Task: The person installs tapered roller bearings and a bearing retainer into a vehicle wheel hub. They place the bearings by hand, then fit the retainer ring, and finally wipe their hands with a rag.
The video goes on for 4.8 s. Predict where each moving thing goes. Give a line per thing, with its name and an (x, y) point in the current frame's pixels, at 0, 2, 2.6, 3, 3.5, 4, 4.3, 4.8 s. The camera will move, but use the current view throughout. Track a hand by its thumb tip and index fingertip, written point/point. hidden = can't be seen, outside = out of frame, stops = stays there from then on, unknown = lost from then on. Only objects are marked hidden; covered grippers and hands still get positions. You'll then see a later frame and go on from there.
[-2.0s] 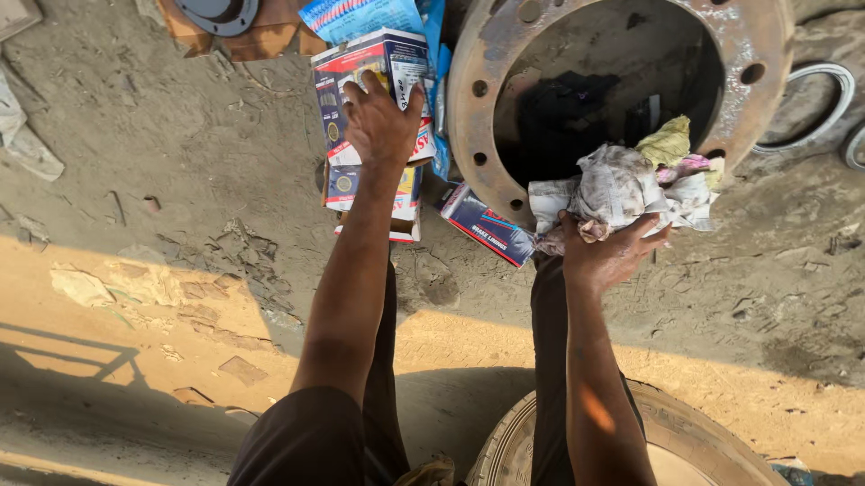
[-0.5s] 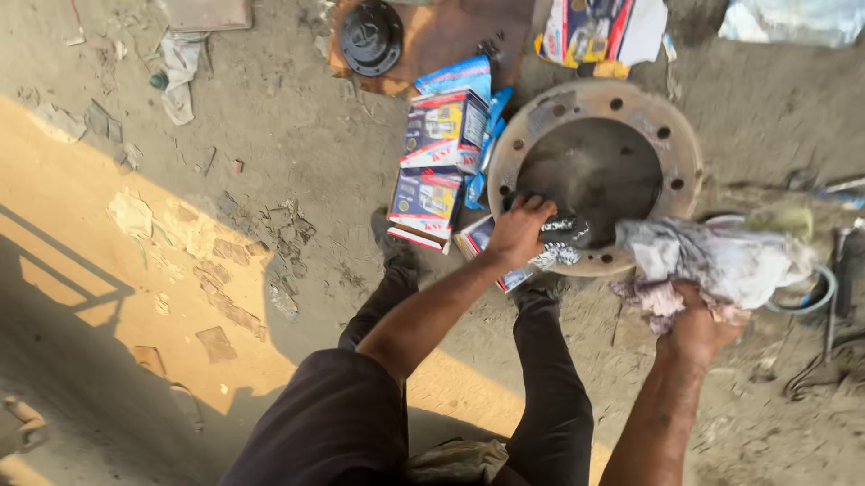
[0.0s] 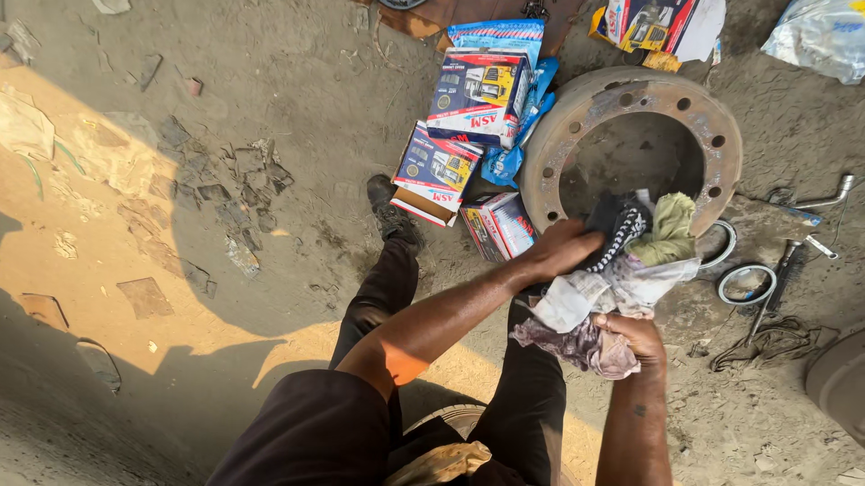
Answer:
bundle of dirty rags: (615, 290) (566, 217) (571, 216) (570, 217) (572, 208) (564, 206) (563, 199) (587, 240)
black cloth with white pattern: (615, 232) (572, 176) (577, 178) (576, 178) (576, 174) (570, 171) hidden hidden
blue and clear plastic packet with ring seal: (495, 38) (483, 95) (473, 101) (470, 121) (503, 101) (476, 137) (492, 124) (630, 171)
blue and clear plastic packet with ring seal: (520, 128) (520, 128) (520, 128) (520, 128) (516, 143) (492, 159) (497, 157) (614, 242)
left hand: (594, 244)/(586, 252) (511, 85)/(526, 86) (462, 100)/(469, 101) (455, 114)/(464, 111) (515, 121)/(525, 118) (470, 130)/(475, 125) (464, 142)/(469, 131) (561, 235)/(571, 221)
right hand: (611, 316)/(607, 290) (545, 225)/(563, 213) (548, 225)/(563, 213) (547, 225)/(562, 214) (549, 220)/(566, 207) (540, 215)/(573, 207) (540, 212)/(583, 217) (604, 206)/(586, 191)

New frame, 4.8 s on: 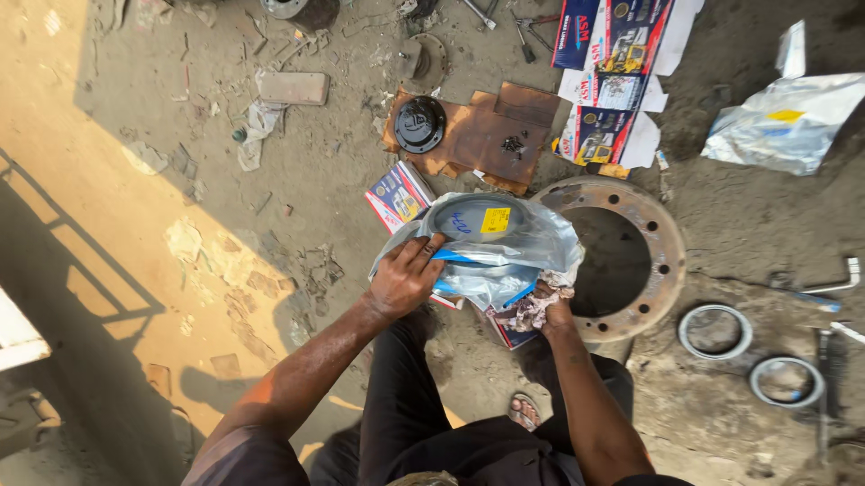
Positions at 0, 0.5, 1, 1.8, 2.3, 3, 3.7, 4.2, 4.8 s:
bundle of dirty rags: (537, 304) hidden hidden hidden hidden hidden hidden outside outside
blue and clear plastic packet with ring seal: (489, 229) (509, 306) (63, 292) outside outside outside outside outside outside
blue and clear plastic packet with ring seal: (480, 277) (509, 449) outside outside outside outside outside outside outside
left hand: (435, 269)/(437, 259) (459, 416)/(438, 397) outside/(188, 461) outside outside outside outside outside outside
right hand: (541, 273)/(536, 264) (611, 291)/(580, 255) (502, 197)/(478, 163) (204, 143)/(216, 122) outside outside outside outside outside

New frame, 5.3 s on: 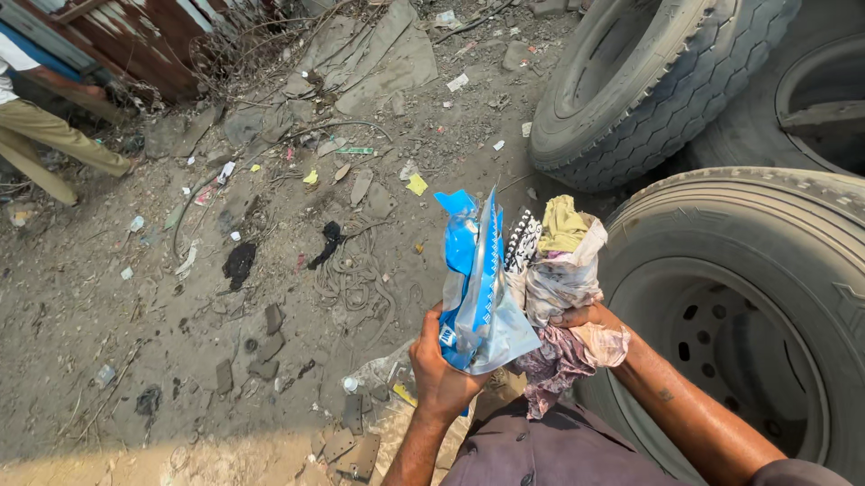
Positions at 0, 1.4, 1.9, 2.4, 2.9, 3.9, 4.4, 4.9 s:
bundle of dirty rags: (565, 297) outside outside outside outside outside outside outside
black cloth with white pattern: (522, 240) outside outside outside outside outside outside outside
blue and clear plastic packet with ring seal: (464, 277) outside outside outside outside outside outside outside
blue and clear plastic packet with ring seal: (493, 311) outside outside outside outside outside outside outside
left hand: (501, 341)/(455, 300) outside outside outside outside outside outside outside
right hand: (561, 326)/(543, 303) outside outside outside outside outside outside outside

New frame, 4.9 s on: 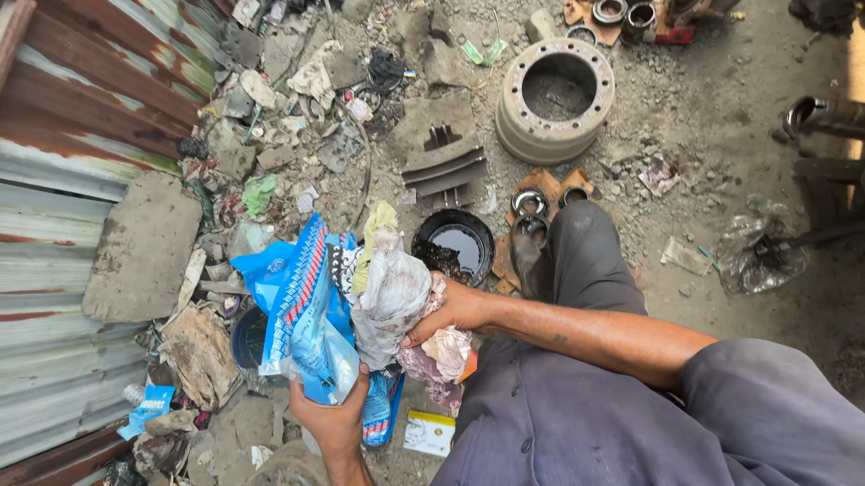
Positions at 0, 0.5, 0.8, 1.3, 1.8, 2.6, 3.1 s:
bundle of dirty rags: (403, 304) (418, 101) outside outside outside outside (552, 85)
black cloth with white pattern: (345, 263) (368, 71) outside outside outside outside (578, 92)
blue and clear plastic packet with ring seal: (297, 311) (333, 109) outside outside outside outside (616, 28)
blue and clear plastic packet with ring seal: (334, 351) (363, 143) (404, 6) outside outside outside (599, 31)
left hand: (365, 364)/(322, 349) (387, 154)/(347, 139) (422, 13)/(388, 2) outside outside outside (586, 19)/(611, 17)
right hand: (409, 347)/(381, 306) (427, 128)/(399, 113) outside outside outside outside (554, 81)/(551, 83)

